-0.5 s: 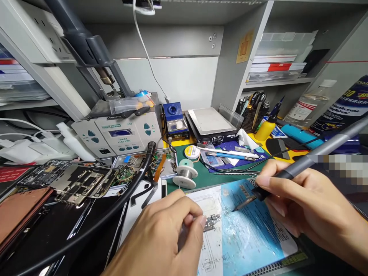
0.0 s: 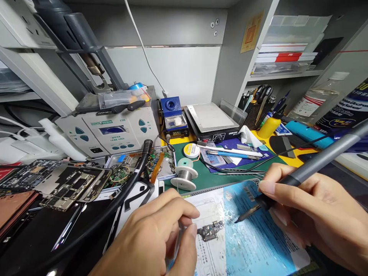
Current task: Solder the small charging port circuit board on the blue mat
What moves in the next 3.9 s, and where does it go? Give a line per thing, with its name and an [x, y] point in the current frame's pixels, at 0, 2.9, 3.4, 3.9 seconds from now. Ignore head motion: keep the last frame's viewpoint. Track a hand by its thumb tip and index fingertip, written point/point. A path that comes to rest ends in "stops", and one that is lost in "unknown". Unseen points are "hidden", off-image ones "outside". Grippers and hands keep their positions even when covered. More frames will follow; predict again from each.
gray and black soldering iron: [302, 175] [302, 182] stops
right hand: [259, 184]/[276, 203] [244, 210]/[262, 217] [245, 195]/[259, 213] [244, 194]/[264, 217]

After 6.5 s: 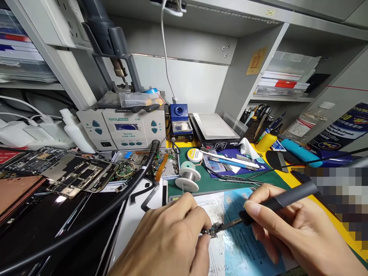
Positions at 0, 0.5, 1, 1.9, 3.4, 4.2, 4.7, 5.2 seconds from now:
gray and black soldering iron: [287, 199] [287, 197] [287, 197] [287, 198] [290, 198] [313, 178] [320, 168] [287, 171]
right hand: [241, 198]/[256, 225] [242, 198]/[256, 225] [239, 198]/[255, 224] [243, 199]/[256, 223] [239, 199]/[256, 223] [266, 176]/[277, 196] [279, 153]/[294, 184] [247, 171]/[252, 187]

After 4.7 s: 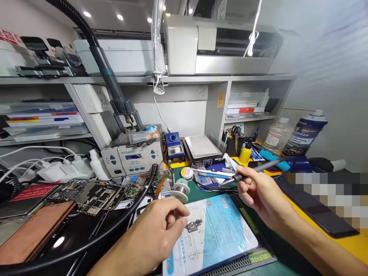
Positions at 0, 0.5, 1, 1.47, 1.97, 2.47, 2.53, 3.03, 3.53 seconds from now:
gray and black soldering iron: [256, 170] [242, 175] [236, 183] [236, 184] [250, 170] [262, 158] [264, 158] stops
left hand: [190, 216]/[188, 223] [190, 230]/[187, 225] [188, 228]/[187, 228] [187, 226]/[189, 230] [189, 225]/[189, 228] [219, 187]/[210, 184] [219, 184]/[210, 180] [250, 208]/[241, 197] unknown
right hand: [233, 163]/[246, 184] [218, 179]/[222, 190] [209, 190]/[217, 204] [208, 192]/[216, 205] [231, 165]/[229, 173] [248, 149]/[242, 152] [250, 148]/[244, 152] [241, 150]/[235, 150] [244, 148]/[239, 149]

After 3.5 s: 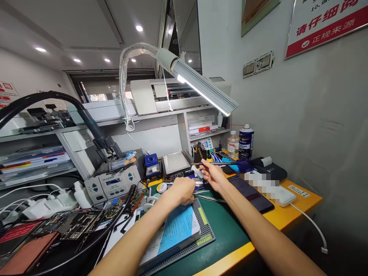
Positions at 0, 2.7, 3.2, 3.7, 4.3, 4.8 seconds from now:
gray and black soldering iron: [217, 164] [184, 192] stops
right hand: [201, 159]/[200, 160] [167, 210]/[175, 212] [167, 206]/[176, 212] [165, 208]/[175, 212] stops

